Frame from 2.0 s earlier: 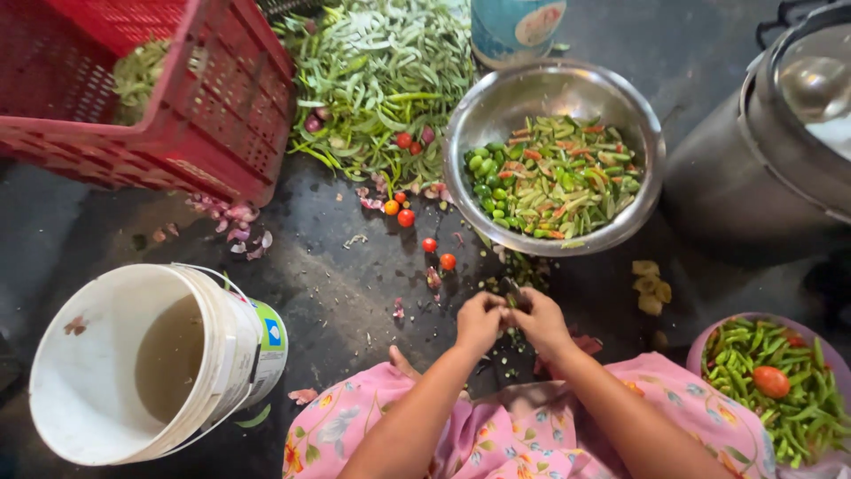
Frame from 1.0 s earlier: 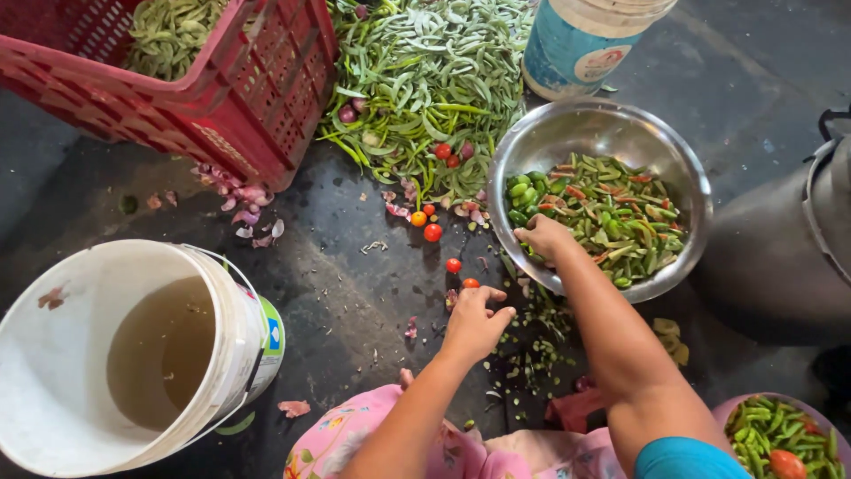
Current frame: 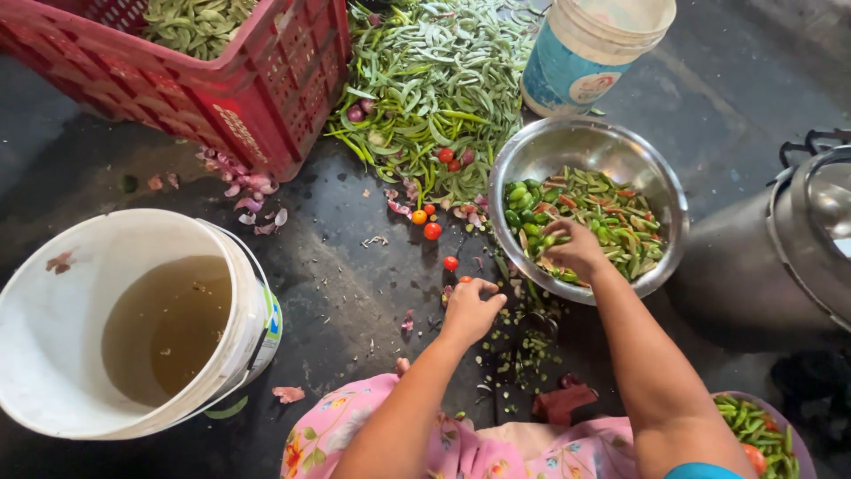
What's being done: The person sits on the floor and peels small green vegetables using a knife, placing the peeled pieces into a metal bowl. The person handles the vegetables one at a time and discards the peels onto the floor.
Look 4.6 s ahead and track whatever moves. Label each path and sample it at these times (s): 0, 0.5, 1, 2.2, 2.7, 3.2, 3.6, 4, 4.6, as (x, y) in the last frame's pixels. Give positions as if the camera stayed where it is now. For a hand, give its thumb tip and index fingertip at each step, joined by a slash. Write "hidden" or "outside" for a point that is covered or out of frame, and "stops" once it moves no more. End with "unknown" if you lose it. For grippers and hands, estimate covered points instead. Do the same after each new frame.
few small green ivy gourds: (552, 239) (559, 340) (516, 377) (523, 355) (514, 351) (509, 348) (517, 345) (521, 346) (512, 348)
left hand: (502, 298)/(491, 288) (506, 316)/(527, 346) (520, 361)/(524, 363) (517, 357)/(519, 344) (505, 352)/(506, 345) (499, 347)/(498, 340) (506, 349)/(508, 342) (514, 351)/(514, 339) (504, 352)/(505, 338)
right hand: (544, 254)/(544, 233) (550, 354)/(549, 326) (535, 376)/(536, 361) (527, 362)/(528, 350) (518, 360)/(517, 348) (511, 351)/(517, 340) (527, 356)/(531, 343) (526, 356)/(529, 343) (515, 354)/(518, 346)

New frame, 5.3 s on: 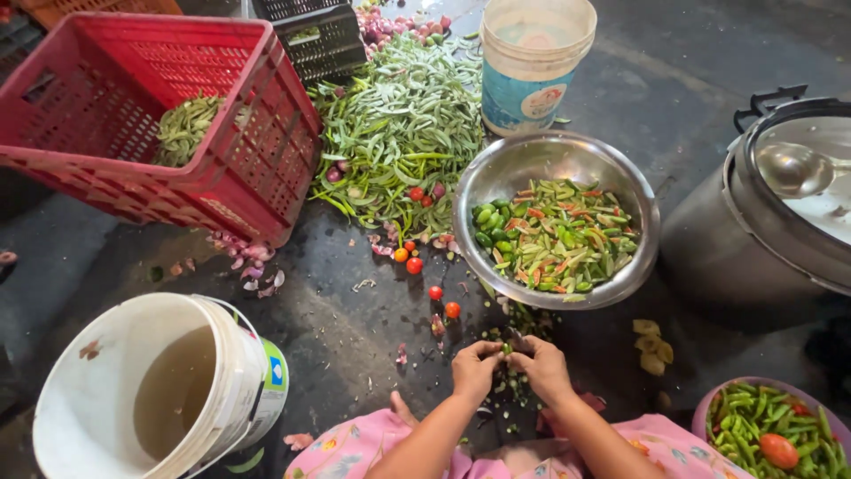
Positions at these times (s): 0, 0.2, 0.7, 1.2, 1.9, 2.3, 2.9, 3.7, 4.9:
few small green ivy gourds: (507, 349) (509, 349) (508, 353) (502, 347) (524, 376) (507, 350) (513, 347) stops
left hand: (501, 352)/(501, 343) (498, 352)/(499, 342) (499, 355)/(500, 348) (495, 352)/(494, 347) (519, 382)/(526, 378) (502, 360)/(513, 343) (509, 352)/(506, 339) stops
right hand: (510, 354)/(509, 348) (511, 360)/(509, 348) (510, 359)/(507, 347) (509, 355)/(507, 341) (526, 380)/(520, 374) (600, 266)/(626, 237) (518, 358)/(518, 345) stops

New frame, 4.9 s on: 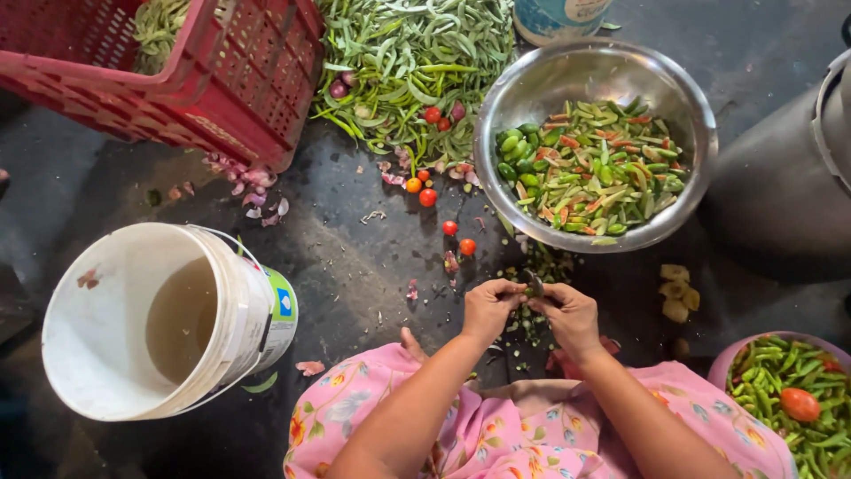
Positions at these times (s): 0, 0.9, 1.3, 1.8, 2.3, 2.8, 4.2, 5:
small dark-bladed knife: (535, 283) (535, 281) (529, 311) (536, 290) (537, 294) (534, 286) (520, 289) (533, 290)
few small green ivy gourds: (528, 291) (526, 290) (510, 306) (522, 297) (521, 293) (511, 286) (500, 281) (526, 294)
left hand: (523, 296)/(524, 287) (520, 294)/(518, 292) (510, 305)/(517, 291) (520, 304)/(518, 292) (516, 300)/(513, 292) (514, 293)/(512, 279) (505, 288)/(506, 270) (522, 300)/(522, 285)

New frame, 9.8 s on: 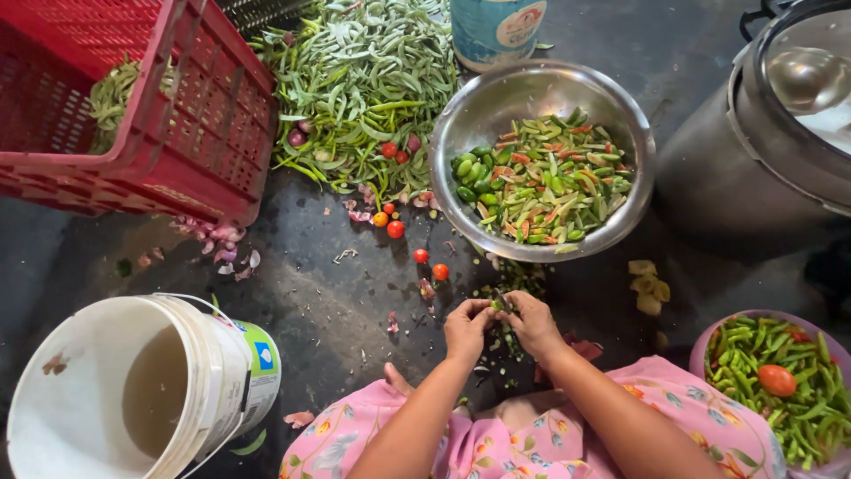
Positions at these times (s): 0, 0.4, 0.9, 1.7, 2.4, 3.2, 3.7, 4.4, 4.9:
few small green ivy gourds: (497, 305) (497, 308) (496, 306) (525, 317) hidden hidden hidden hidden hidden
few small green ivy gourds: hidden hidden hidden hidden (474, 178) (520, 165) (533, 348) (522, 354) (514, 351)
left hand: (490, 308)/(491, 304) (490, 311)/(491, 305) (489, 306)/(488, 306) (496, 335)/(503, 331) (467, 293)/(460, 285) (468, 289)/(463, 282) (515, 312)/(535, 334) (513, 345)/(509, 348) (504, 339)/(499, 346)
right hand: (498, 314)/(503, 301) (499, 315)/(503, 304) (504, 308)/(501, 294) (519, 333)/(521, 322) (492, 204)/(470, 183) (521, 182)/(514, 167) (523, 364)/(514, 344) (532, 354)/(519, 343) (596, 246)/(593, 236)

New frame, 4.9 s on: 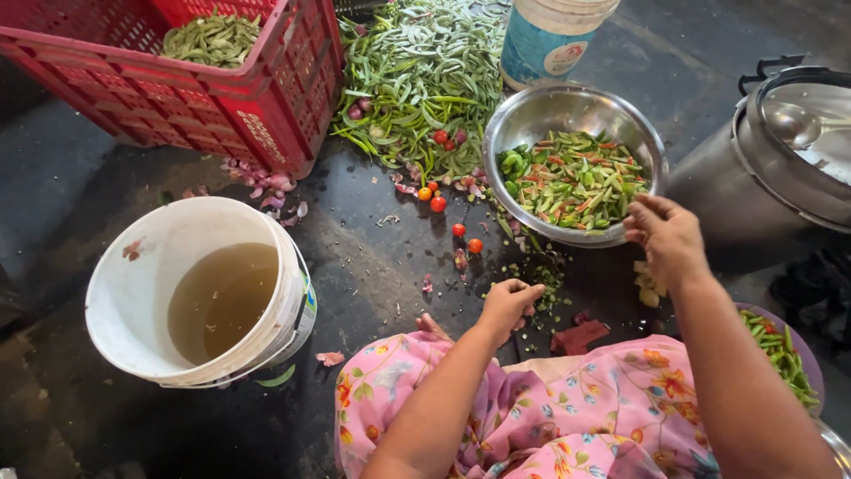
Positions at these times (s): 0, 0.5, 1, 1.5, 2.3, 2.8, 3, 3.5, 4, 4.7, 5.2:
few small green ivy gourds: (545, 301) (537, 299) (531, 287) (533, 279) (525, 279) (534, 289) (536, 287) (533, 285) (531, 282) (528, 275) (529, 275)
left hand: (541, 287)/(533, 295) (549, 303)/(545, 280) (539, 288)/(533, 276) (533, 282)/(530, 269) (519, 284)/(514, 279) (527, 287)/(526, 286) (532, 287)/(529, 281) (530, 290)/(529, 281) (529, 287)/(526, 277) (525, 280)/(521, 273) (527, 282)/(523, 270)
right hand: (634, 209)/(630, 204) (554, 296)/(547, 289) (546, 284)/(539, 285) (539, 289)/(534, 279) (531, 288)/(530, 280) (536, 299)/(535, 290) (535, 300)/(533, 289) (536, 293)/(535, 283) (535, 291)/(534, 283) (531, 281)/(532, 274) (530, 285)/(526, 265)

